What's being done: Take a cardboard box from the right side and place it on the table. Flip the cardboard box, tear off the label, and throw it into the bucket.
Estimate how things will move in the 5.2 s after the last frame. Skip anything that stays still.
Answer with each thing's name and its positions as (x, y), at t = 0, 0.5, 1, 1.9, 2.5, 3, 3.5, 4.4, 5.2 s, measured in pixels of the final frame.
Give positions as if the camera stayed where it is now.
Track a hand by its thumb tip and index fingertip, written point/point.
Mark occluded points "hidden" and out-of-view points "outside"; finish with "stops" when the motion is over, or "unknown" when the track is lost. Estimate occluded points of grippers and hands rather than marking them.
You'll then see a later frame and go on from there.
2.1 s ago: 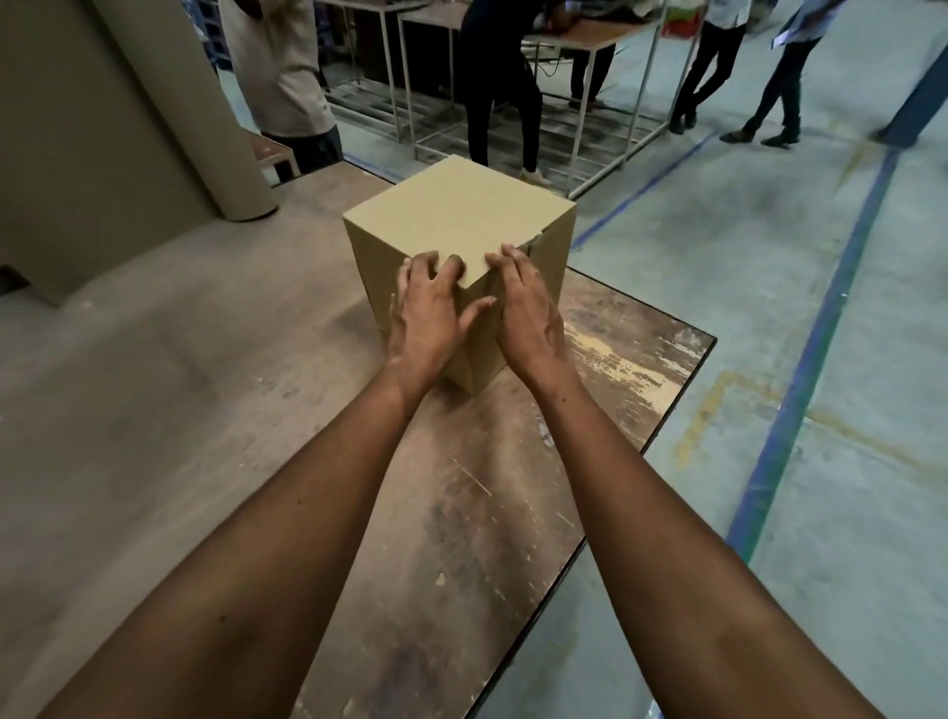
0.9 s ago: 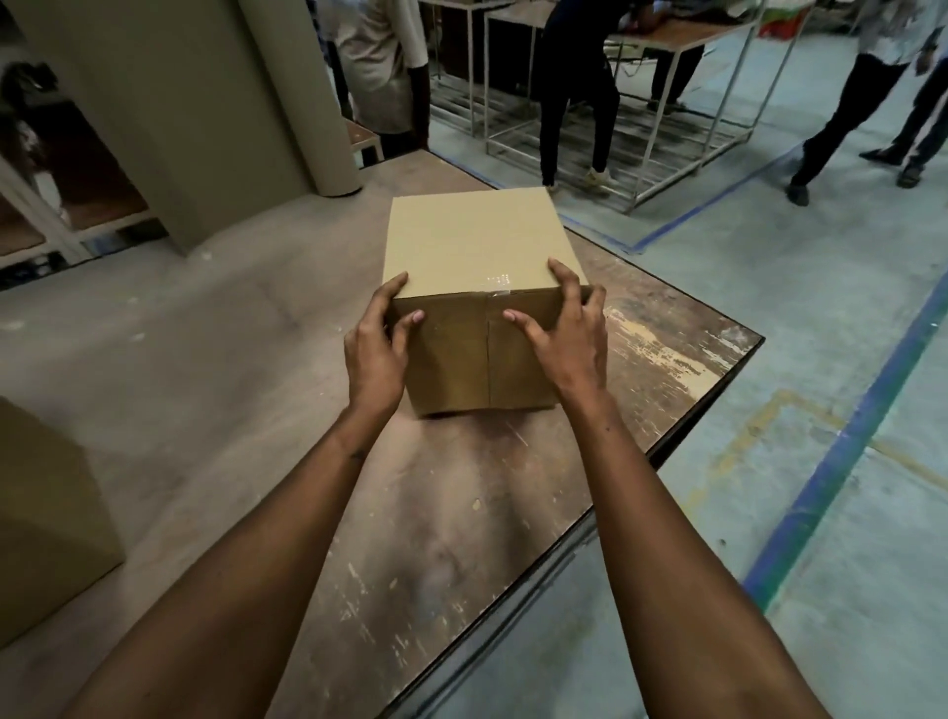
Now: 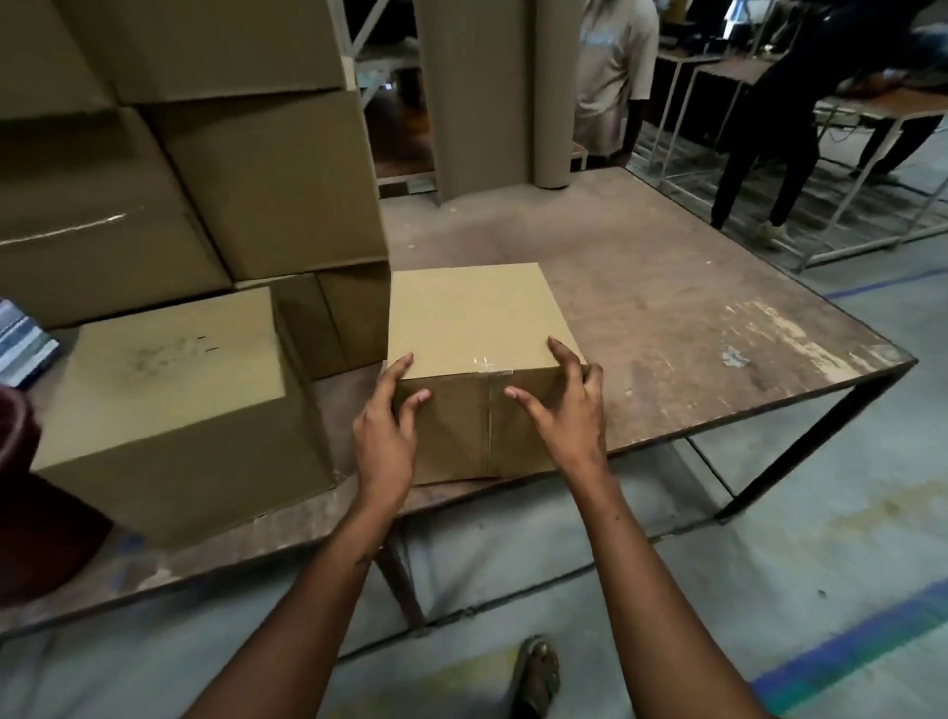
plain taped cardboard box: (477, 369) (407, 382) (390, 369) (399, 352) (441, 378) (436, 374) (437, 377) (448, 351) (425, 371)
white barcode label with clear tape: hidden hidden hidden hidden hidden hidden hidden (546, 345) (474, 352)
left hand: (420, 388)/(407, 351) (350, 420)/(329, 380) (338, 416)/(315, 380) (395, 387)/(366, 353) (378, 461)/(358, 446) (406, 405)/(367, 355) (411, 400)/(397, 365) (400, 414)/(364, 379) (393, 428)/(365, 375)
right hand: (508, 382)/(551, 335) (447, 397)/(476, 341) (428, 383)/(455, 327) (445, 346)/(455, 309) (378, 418)/(357, 379) (426, 395)/(421, 367) (492, 383)/(489, 358) (433, 364)/(460, 289) (408, 405)/(394, 371)

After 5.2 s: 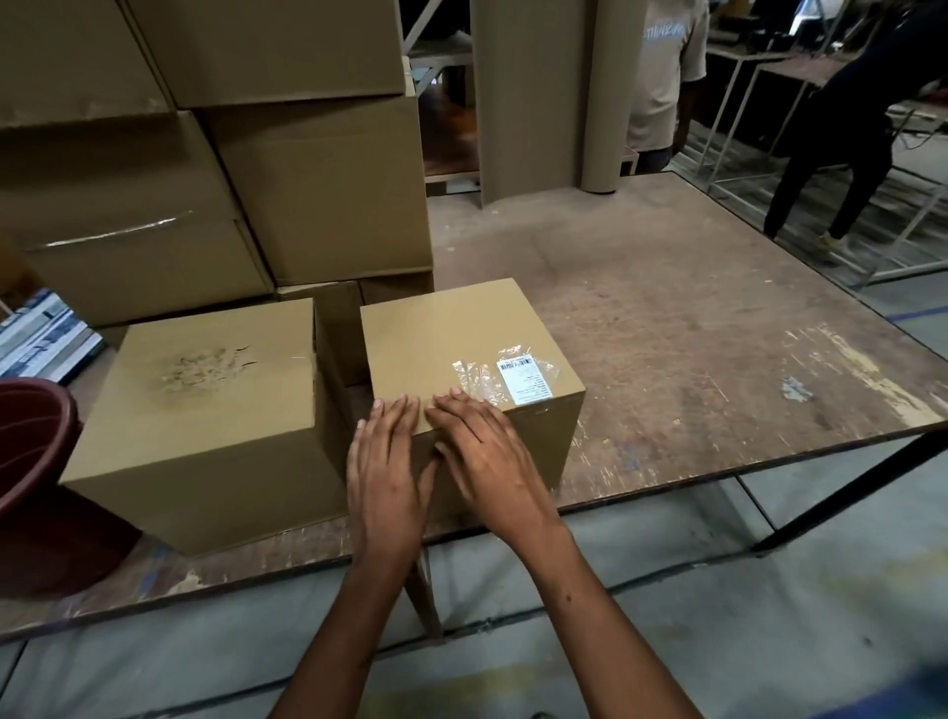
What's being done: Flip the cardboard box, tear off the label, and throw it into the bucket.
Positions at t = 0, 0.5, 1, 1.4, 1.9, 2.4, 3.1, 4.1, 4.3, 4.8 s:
left hand: (432, 454)/(407, 397) (477, 417)/(476, 374) (472, 422)/(471, 379) (473, 421)/(472, 378) (472, 421)/(471, 380) (475, 420)/(473, 378) (524, 412)/(500, 387) (504, 386)/(488, 365) (497, 368)/(486, 345) (487, 371)/(484, 351)
right hand: (450, 433)/(438, 397) (525, 403)/(529, 373) (516, 389)/(547, 369) (509, 378)/(570, 377) (503, 382)/(568, 371) (493, 389)/(554, 383) (529, 406)/(550, 396) (512, 371)/(550, 361) (549, 369)/(564, 369) (551, 359)/(545, 356)

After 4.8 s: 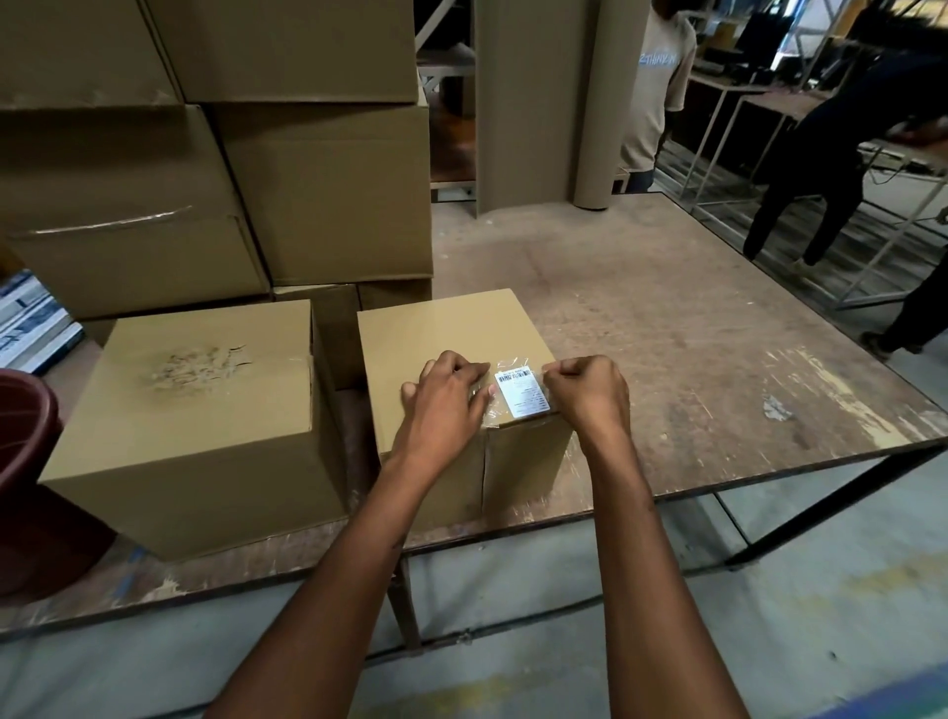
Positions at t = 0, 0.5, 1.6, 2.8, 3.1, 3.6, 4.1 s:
white barcode label with clear tape: (521, 391) (520, 387) (527, 391) (562, 411) (560, 399) (526, 390) (480, 381)
left hand: (486, 380)/(484, 360) (488, 374)/(484, 360) (518, 382)/(507, 386) (511, 429)/(517, 382) (508, 422)/(519, 380) (498, 377)/(490, 374) (450, 380)/(444, 377)
right hand: (550, 372)/(544, 368) (562, 371)/(541, 364) (530, 382)/(535, 378) (566, 400)/(565, 397) (561, 394)/(567, 374) (539, 380)/(541, 379) (493, 387)/(498, 382)

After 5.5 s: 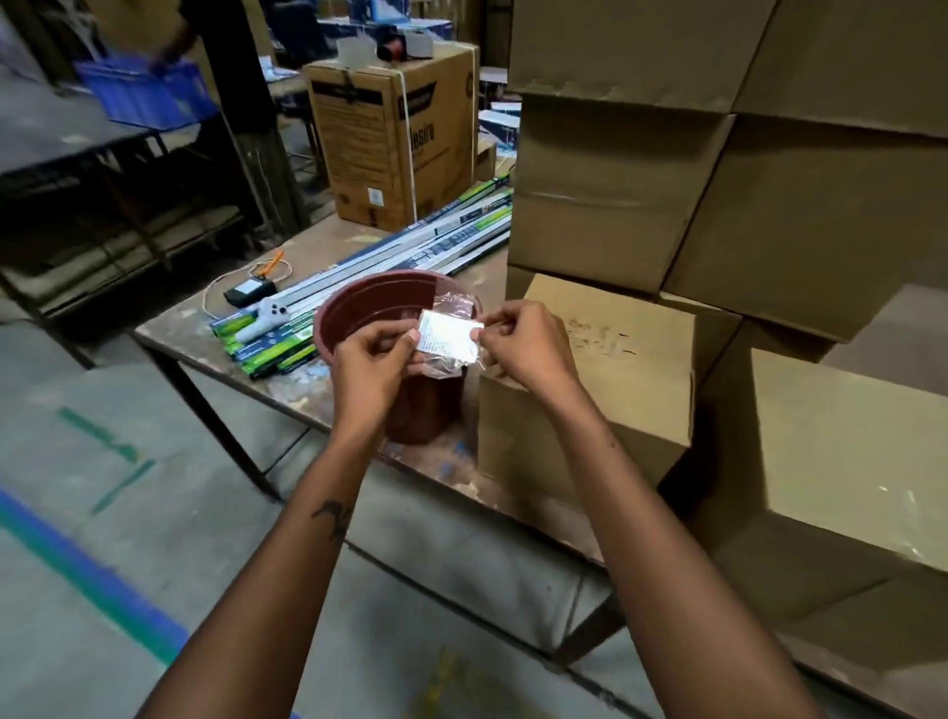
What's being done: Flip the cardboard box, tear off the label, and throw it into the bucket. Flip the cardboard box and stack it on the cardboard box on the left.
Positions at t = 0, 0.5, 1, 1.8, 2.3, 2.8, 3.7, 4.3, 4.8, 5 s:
plain taped cardboard box: (837, 497) (837, 497) (837, 497) (837, 497) (827, 503) (830, 507) (873, 502) (910, 531) (886, 528) (864, 514)
white barcode label with clear tape: (449, 336) (396, 344) (396, 344) hidden hidden hidden hidden hidden hidden hidden
left hand: (413, 335)/(414, 328) (381, 318)/(379, 325) (434, 299)/(439, 295) (835, 452)/(842, 428) (867, 493)/(843, 454) (872, 490)/(849, 456) (933, 558)/(888, 456) (846, 550)/(828, 464) (892, 546)/(898, 481) (859, 527)/(881, 474)
right hand: (473, 330)/(480, 327) (447, 312)/(445, 315) (467, 313)/(465, 307) (852, 462)/(849, 443) (904, 527)/(904, 481) (919, 554)/(930, 508) outside (890, 554)/(890, 512) outside outside

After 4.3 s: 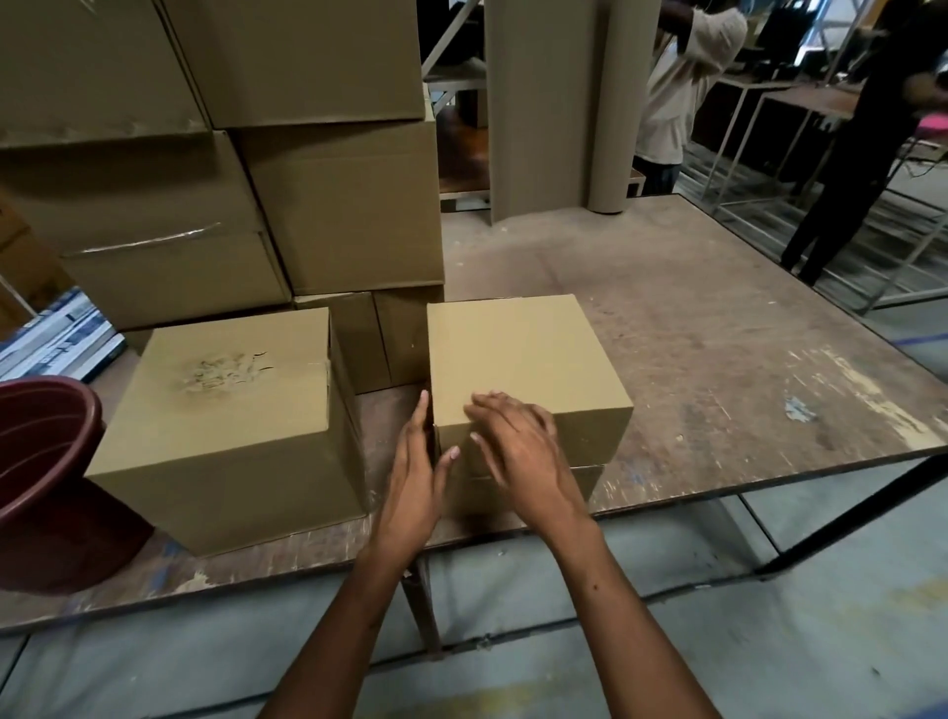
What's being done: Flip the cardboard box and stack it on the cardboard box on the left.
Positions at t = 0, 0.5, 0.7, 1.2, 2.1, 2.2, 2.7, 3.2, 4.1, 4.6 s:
plain taped cardboard box: (521, 397) (512, 403) (500, 401) (502, 401) (483, 395) (475, 395) (471, 397) (471, 396) (383, 291) (218, 207)
left hand: (460, 442)/(423, 387) (484, 421)/(475, 374) (467, 419)/(465, 374) (486, 424)/(459, 368) (436, 444)/(431, 361) (436, 447)/(424, 378) (430, 440)/(417, 375) (432, 428)/(404, 369) (238, 269)/(161, 181) outside
right hand: (482, 429)/(472, 399) (555, 422)/(546, 392) (564, 408)/(563, 382) (556, 424)/(582, 379) (451, 429)/(444, 378) (458, 419)/(462, 383) (500, 418)/(501, 389) (514, 415)/(534, 369) (407, 230)/(440, 149) (209, 132)/(243, 25)

